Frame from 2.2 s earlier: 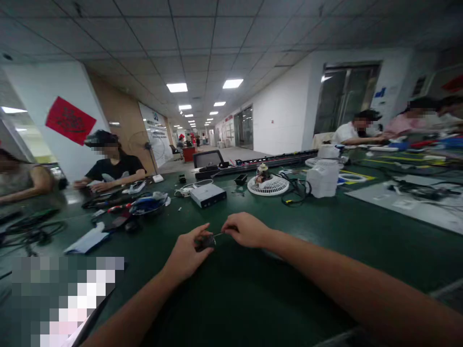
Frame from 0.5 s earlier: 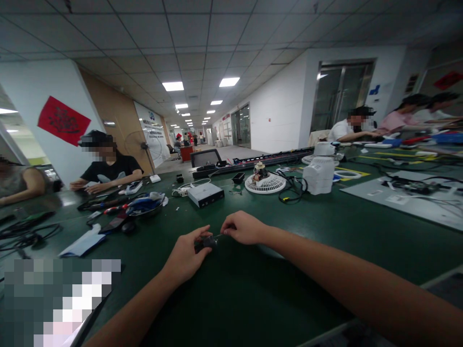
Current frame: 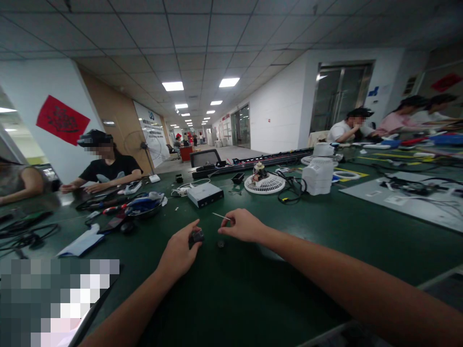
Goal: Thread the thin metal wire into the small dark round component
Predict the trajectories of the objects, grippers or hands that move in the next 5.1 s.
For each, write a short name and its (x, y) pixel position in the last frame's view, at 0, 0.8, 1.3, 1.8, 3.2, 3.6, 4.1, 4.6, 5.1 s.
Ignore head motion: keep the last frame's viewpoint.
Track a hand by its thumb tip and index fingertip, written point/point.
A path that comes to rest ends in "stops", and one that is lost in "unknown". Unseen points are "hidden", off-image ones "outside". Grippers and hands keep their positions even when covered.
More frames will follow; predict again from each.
small dark cylindrical component: (196, 237) (206, 242) (207, 245) (197, 235) (198, 241) (193, 241) (199, 244) (202, 243) (202, 242)
thin metal pin tool: (223, 218) (217, 227) (217, 226) (215, 226) (218, 226) (213, 235) (215, 228) (216, 223) (217, 223)
small round end cap: (221, 245) (214, 241) (215, 244) (203, 233) hidden hidden hidden (210, 239) (210, 240)
left hand: (199, 241)/(199, 219) (211, 251)/(212, 222) (214, 251)/(215, 232) (201, 240)/(197, 234) (194, 249)/(203, 239) (189, 249)/(195, 240) (200, 251)/(200, 243) (208, 249)/(202, 243) (209, 250)/(201, 245)
right hand: (219, 234)/(223, 230) (215, 243)/(216, 237) (216, 246)/(214, 240) (225, 229)/(216, 226) (222, 231)/(221, 231) (210, 255)/(213, 243) (215, 236)/(212, 237) (213, 239)/(209, 237) (212, 243)/(213, 235)

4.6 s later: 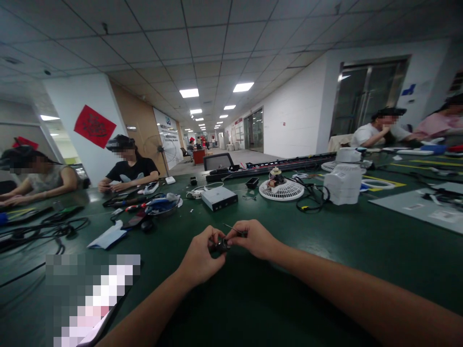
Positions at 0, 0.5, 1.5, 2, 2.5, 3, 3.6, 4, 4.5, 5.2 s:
thin metal pin tool: (233, 228) (234, 228) (237, 235) (230, 235) (232, 241) (233, 239) (237, 234) (235, 234) (239, 228) (232, 229)
left hand: (225, 254)/(219, 247) (226, 255)/(218, 249) (225, 253)/(217, 249) (226, 253)/(218, 249) (221, 252)/(215, 247) (221, 254)/(217, 249) (219, 251)/(216, 248) (214, 249)/(215, 241) (226, 253)/(219, 249) (218, 248)/(215, 243)
right hand: (230, 244)/(226, 241) (229, 248)/(229, 240) (230, 243)/(229, 242) (229, 246)/(232, 241) (238, 244)/(231, 243) (240, 242)/(235, 243) (240, 237)/(240, 237) (233, 249)/(232, 245) (231, 245)/(230, 243) (242, 233)/(233, 232)

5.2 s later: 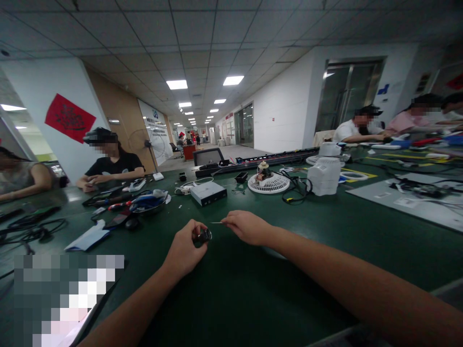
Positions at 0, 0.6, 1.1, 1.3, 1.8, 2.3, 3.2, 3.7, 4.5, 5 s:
small dark cylindrical component: (202, 237) (206, 243) (199, 236) (196, 237) (205, 242) (207, 244) stops
thin metal pin tool: (220, 223) (221, 237) (224, 221) (214, 234) (217, 222) (216, 226) (227, 233) (221, 237) (217, 227) (217, 222)
small round end cap: (208, 234) (213, 242) (219, 249) (218, 244) (216, 233) (215, 239) stops
left hand: (206, 242)/(202, 238) (209, 248)/(206, 243) (201, 242)/(201, 237) (197, 242)/(198, 235) (210, 246)/(205, 240) (215, 248)/(207, 243) (217, 251)/(205, 244) (215, 247)/(203, 241) stops
right hand: (229, 226)/(221, 226) (227, 237)/(220, 237) (227, 225)/(231, 227) (214, 256)/(219, 243) (217, 232)/(215, 230) (218, 241)/(220, 236) (225, 247)/(222, 241) (222, 244)/(218, 240) (219, 245)/(220, 240) (216, 241)/(218, 233)

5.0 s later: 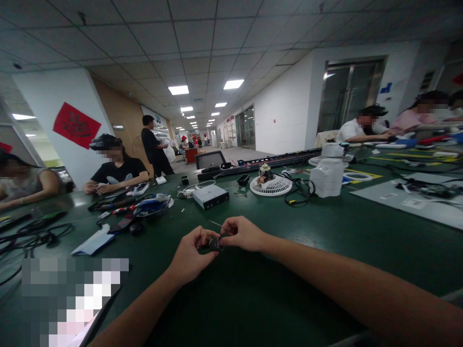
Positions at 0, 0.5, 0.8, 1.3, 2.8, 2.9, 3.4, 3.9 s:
small dark cylindrical component: (213, 245) (204, 239) (205, 243) (206, 245) (199, 240) (199, 240) (210, 242) (212, 243)
thin metal pin tool: (219, 226) (222, 233) (222, 237) (222, 233) (217, 235) (219, 233) (220, 233) (225, 226)
small round end cap: (220, 243) (211, 237) (212, 241) (214, 243) hidden hidden (218, 240) (219, 242)
left hand: (217, 251)/(206, 246) (208, 243)/(202, 240) (209, 247)/(201, 244) (211, 247)/(204, 245) (202, 244)/(204, 230) (203, 245)/(206, 231) (216, 252)/(216, 227) (215, 251)/(215, 230)
right hand: (219, 245)/(221, 236) (230, 233)/(225, 233) (233, 235)/(225, 237) (232, 233)/(225, 234) (219, 245)/(217, 240) stops

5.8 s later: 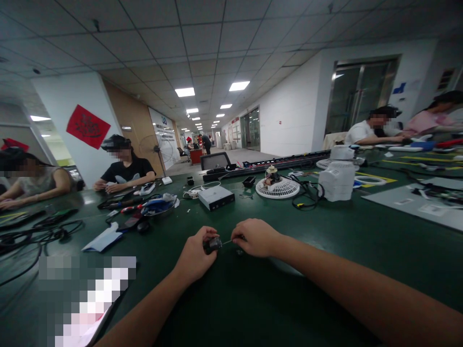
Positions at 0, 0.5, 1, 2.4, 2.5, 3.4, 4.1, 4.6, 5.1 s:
small dark cylindrical component: (213, 245) (205, 242) (217, 246) (212, 244) (213, 246) (213, 246) (203, 240) (212, 244) (217, 246)
thin metal pin tool: (229, 241) (230, 245) (228, 236) (229, 240) (228, 241) (229, 238) (221, 235) (233, 218) (232, 219)
small round end cap: (239, 252) (232, 248) (224, 244) (220, 244) (221, 246) (221, 244) (221, 279) (228, 241) (223, 244)
left hand: (216, 249)/(218, 234) (208, 247)/(211, 234) (228, 256)/(231, 236) (220, 253)/(220, 238) (220, 254)/(221, 239) (220, 252)/(221, 237) (208, 243)/(208, 234) (217, 251)/(220, 239) (225, 255)/(220, 241)
right hand: (236, 242)/(233, 244) (237, 258)/(236, 254) (225, 247)/(226, 242) (239, 240)/(232, 239) (238, 241)/(231, 241) (235, 237)/(232, 237) (220, 263)/(227, 253) (228, 243)/(234, 238) (226, 244)/(231, 241)

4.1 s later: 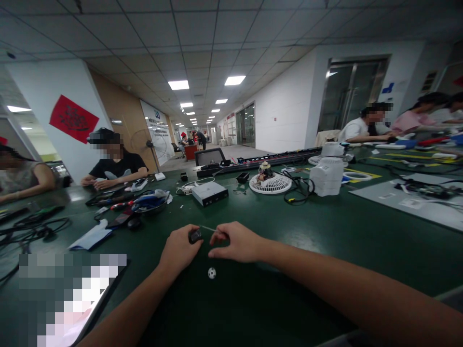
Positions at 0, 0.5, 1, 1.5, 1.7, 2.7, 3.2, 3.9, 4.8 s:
small dark cylindrical component: (195, 235) (204, 239) (208, 240) (209, 242) (210, 242) (211, 247) (210, 242) (205, 238) (206, 241)
thin metal pin tool: (213, 229) (225, 213) (224, 214) (223, 216) (221, 217) (220, 217) (220, 220) (218, 234) (221, 238)
small round end cap: (212, 273) (219, 235) (215, 238) (216, 238) (216, 239) (217, 245) (216, 242) (211, 237) (213, 241)
left hand: (200, 238)/(200, 229) (209, 246)/(212, 234) (217, 249)/(211, 236) (216, 248)/(210, 235) (217, 249)/(210, 236) (219, 254)/(212, 244) (216, 250)/(208, 241) (211, 245)/(207, 235) (211, 247)/(210, 235)
right hand: (211, 257)/(218, 247) (220, 237)/(226, 232) (218, 238)/(223, 235) (222, 236)/(234, 231) (221, 238)/(234, 232) (219, 245)/(228, 238) (217, 238)/(223, 237) (230, 233)/(221, 233) (229, 238)/(221, 239)

